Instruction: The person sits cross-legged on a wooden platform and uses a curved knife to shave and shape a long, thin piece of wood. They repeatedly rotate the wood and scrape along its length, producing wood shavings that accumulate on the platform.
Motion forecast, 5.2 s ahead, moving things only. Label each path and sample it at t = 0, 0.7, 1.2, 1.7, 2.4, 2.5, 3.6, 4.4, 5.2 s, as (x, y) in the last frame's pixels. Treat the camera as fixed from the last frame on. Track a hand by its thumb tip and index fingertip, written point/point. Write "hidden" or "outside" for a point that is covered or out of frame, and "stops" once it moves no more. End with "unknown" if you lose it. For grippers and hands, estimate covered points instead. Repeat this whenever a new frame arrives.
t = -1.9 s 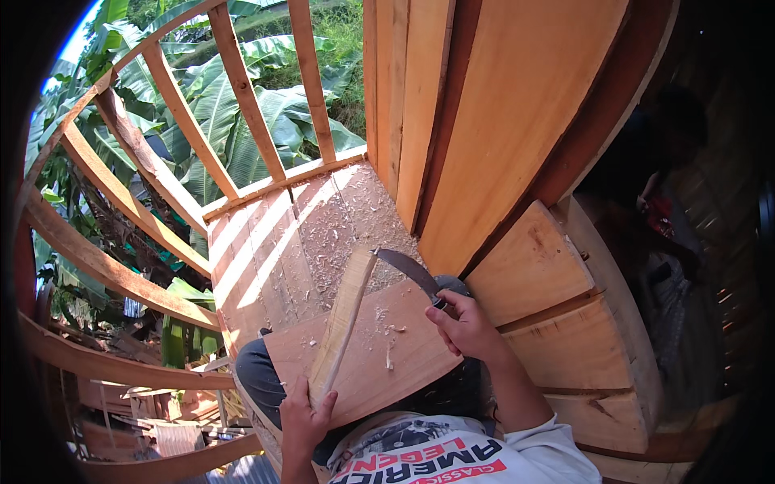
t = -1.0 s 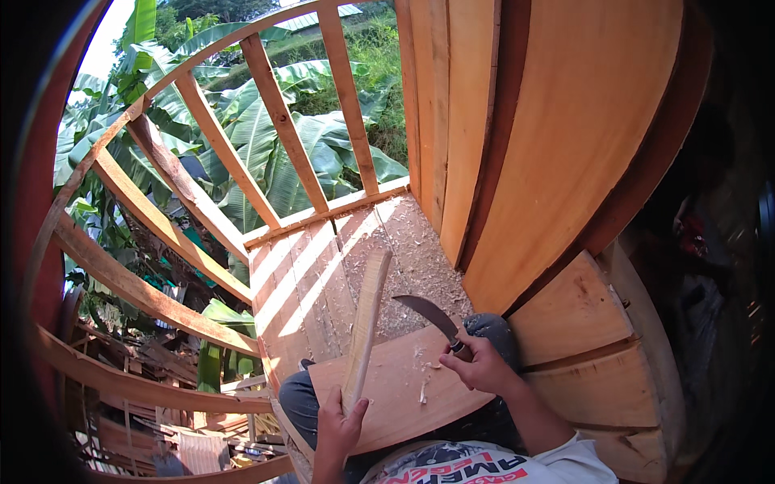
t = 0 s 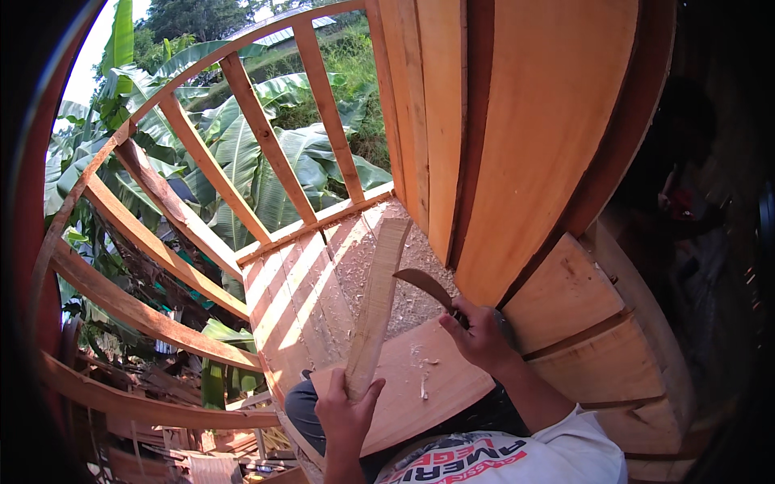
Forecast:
long thin piece of wood: (375, 309) (395, 321) (402, 319) (400, 321) (392, 329) (391, 331) (395, 339) (399, 344) (388, 343)
curved knife: (435, 288) (429, 301) (431, 308) (426, 310) (442, 286) (425, 314) (423, 317) (433, 308) (402, 353)
left hand: (381, 384)/(351, 385) (389, 397)/(357, 393) (395, 399)/(361, 390) (400, 399)/(367, 393) (394, 405)/(363, 401) (392, 404)/(362, 401) (394, 417)/(363, 410) stops
right hand: (439, 320)/(452, 318) (435, 322)/(461, 322) (430, 336)/(454, 329) (425, 341)/(443, 335) (434, 324)/(454, 327) (425, 344)/(448, 340) (428, 327)/(461, 324) (435, 316)/(468, 315) (406, 361)/(436, 356)

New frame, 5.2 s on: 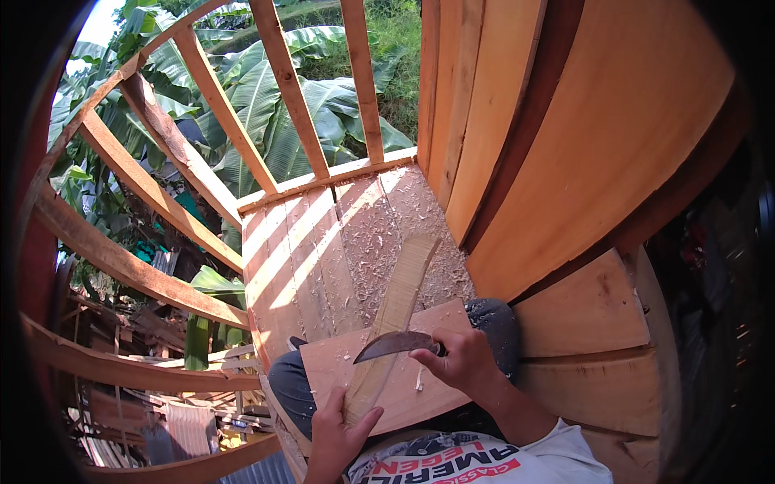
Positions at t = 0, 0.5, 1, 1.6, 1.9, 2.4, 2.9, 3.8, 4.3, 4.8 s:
long thin piece of wood: (390, 327) (396, 328) (396, 334) (402, 319) (410, 322) (402, 314) (387, 325) (414, 328) (401, 330) (401, 313)
curved knife: (406, 341) (440, 304) (432, 310) (427, 308) (419, 347) (408, 331) (409, 333) (452, 299) (440, 304) (435, 321)
left hand: (380, 411)/(351, 398) (386, 411)/(359, 399) (390, 413)/(362, 400) (399, 404)/(367, 394) (405, 403)/(372, 391) (402, 403)/(369, 391) (391, 401)/(360, 391) (406, 410)/(375, 399) (398, 410)/(367, 401) (398, 395)/(374, 384)
right hand: (409, 352)/(441, 348) (434, 327)/(457, 330) (430, 334)/(446, 329) (430, 336)/(449, 331) (441, 330)/(453, 332) (434, 319)/(447, 317) (431, 338)/(437, 338) (447, 334)/(454, 336) (439, 329)/(441, 324) (453, 346)/(434, 344)

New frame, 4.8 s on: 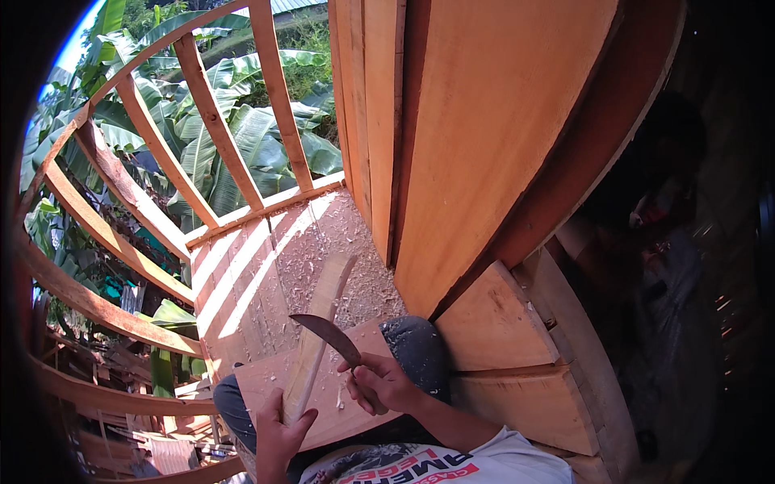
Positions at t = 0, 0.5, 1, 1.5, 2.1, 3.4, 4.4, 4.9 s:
long thin piece of wood: (315, 335) (315, 324) (326, 330) (307, 340) (310, 336) (326, 341) (319, 345) (298, 351)
curved knife: (340, 342) (382, 296) (352, 316) (331, 364) (356, 320) (337, 348) (334, 351) (325, 370)
left hand: (317, 411)/(296, 400) (315, 406)/(290, 400) (318, 412)/(293, 403) (312, 427)/(287, 416) (318, 426)/(297, 414) (333, 421)/(311, 414) (317, 423)/(290, 420) (304, 430)/(277, 426)
right hand: (358, 365)/(341, 364) (386, 342)/(369, 339) (370, 352)/(353, 341) (371, 373)/(351, 362) (371, 384)/(353, 376) (373, 363)/(362, 358) (364, 368)/(361, 371) (354, 383)/(356, 387)

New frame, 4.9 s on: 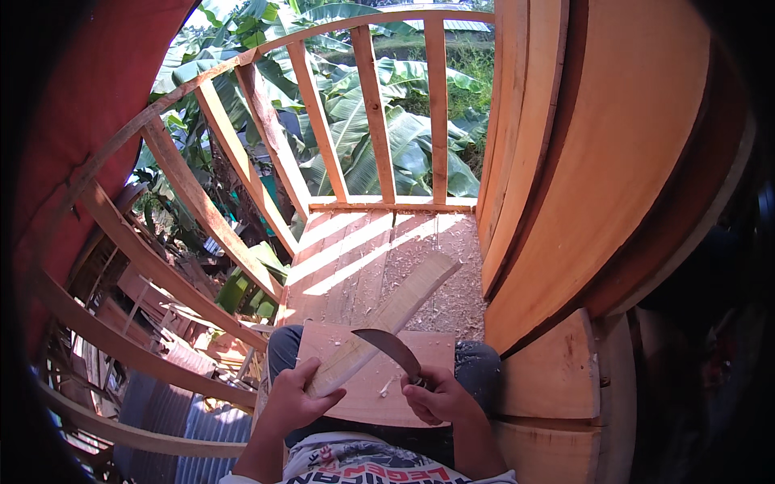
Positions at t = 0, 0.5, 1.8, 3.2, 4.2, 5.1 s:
long thin piece of wood: (383, 325) (398, 332) (414, 338) (377, 369) (385, 409) (385, 410)
curved knife: (397, 351) (464, 323) (450, 333) (415, 349) (408, 392) (382, 411)
left hand: (347, 392)/(324, 378) (352, 395)/(333, 378) (363, 390)/(352, 370) (343, 417)/(337, 411) (341, 441)/(338, 446) (342, 441)/(340, 443)
right hand: (415, 373)/(415, 378) (428, 364)/(430, 371) (424, 375)/(430, 371) (419, 377)/(429, 372) (405, 405)/(426, 414) (401, 408)/(420, 417)

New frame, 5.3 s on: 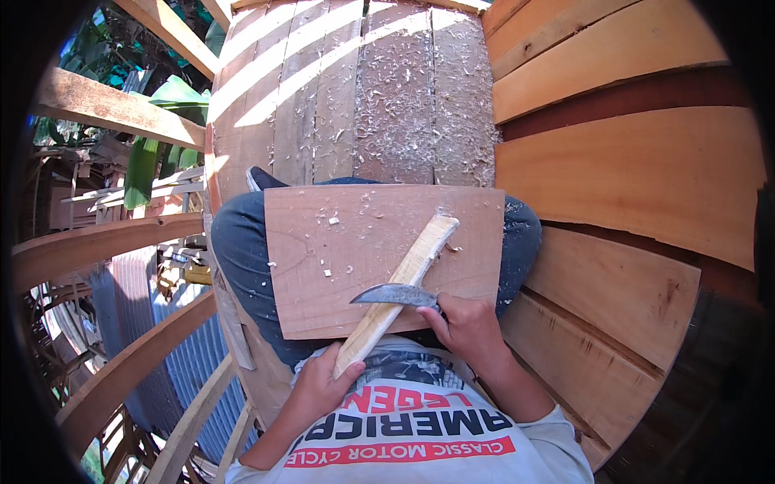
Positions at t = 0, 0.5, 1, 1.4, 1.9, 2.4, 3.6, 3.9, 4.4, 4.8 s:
long thin piece of wood: (396, 294) (392, 293) (392, 289) (389, 294) (394, 293) (395, 287) (405, 290) (423, 279) (402, 269) (414, 265)
curved knife: (406, 295) (407, 289) (428, 262) (412, 286) (399, 305) (398, 298) (460, 280) (491, 270) (471, 267) (499, 247)
left hand: (363, 364)/(349, 354) (362, 363)/(346, 358) (360, 360)/(349, 356) (360, 359)/(348, 356) (360, 357)/(348, 354) (362, 352)/(355, 350) (369, 372)/(338, 359) (377, 376)/(334, 364) (360, 379)/(317, 364) (367, 383)/(322, 364)
right hand: (431, 300)/(453, 307) (420, 312)/(447, 317) (437, 294)/(460, 302) (437, 296)/(461, 303) (430, 302)/(452, 308) (427, 302)/(446, 308) (459, 302)/(478, 301) (489, 292)/(512, 292) (485, 285)/(505, 280) (509, 260)/(528, 258)

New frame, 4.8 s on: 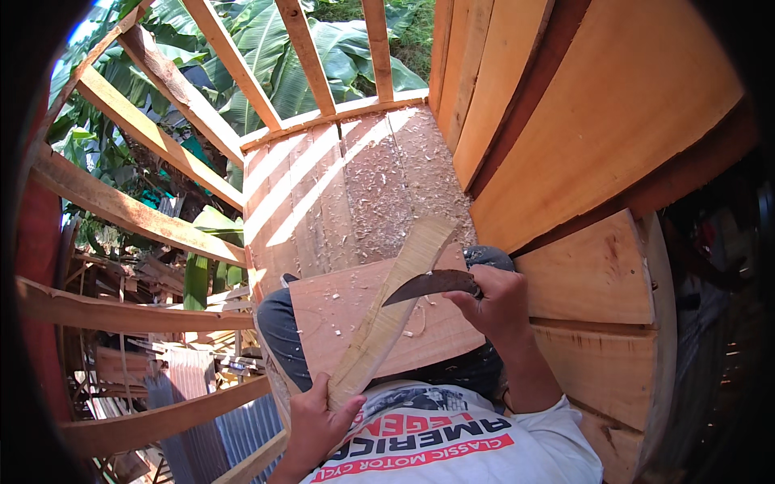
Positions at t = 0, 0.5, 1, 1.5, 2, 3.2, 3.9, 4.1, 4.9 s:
long thin piece of wood: (391, 311) (393, 297) (378, 300) (395, 297) (394, 296) (389, 293) (387, 288) (383, 286) (377, 281)
curved knife: (441, 281) (430, 286) (485, 234) (423, 283) (419, 281) (431, 244) (437, 221) (433, 213) (421, 281)
left hand: (367, 400)/(336, 390) (368, 384)/(338, 378) (362, 382)/(336, 374) (373, 375)/(345, 365) (372, 371)/(345, 362) (364, 367)/(341, 358) (362, 365)/(340, 354) (362, 363)/(342, 352) (364, 351)/(356, 356)
right hand: (444, 286)/(477, 284) (431, 301)/(457, 298) (482, 252)/(495, 271) (434, 286)/(458, 289) (425, 283)/(453, 287) (423, 267)/(444, 270) (429, 244)/(450, 252) (427, 248)/(438, 251) (411, 292)/(415, 291)

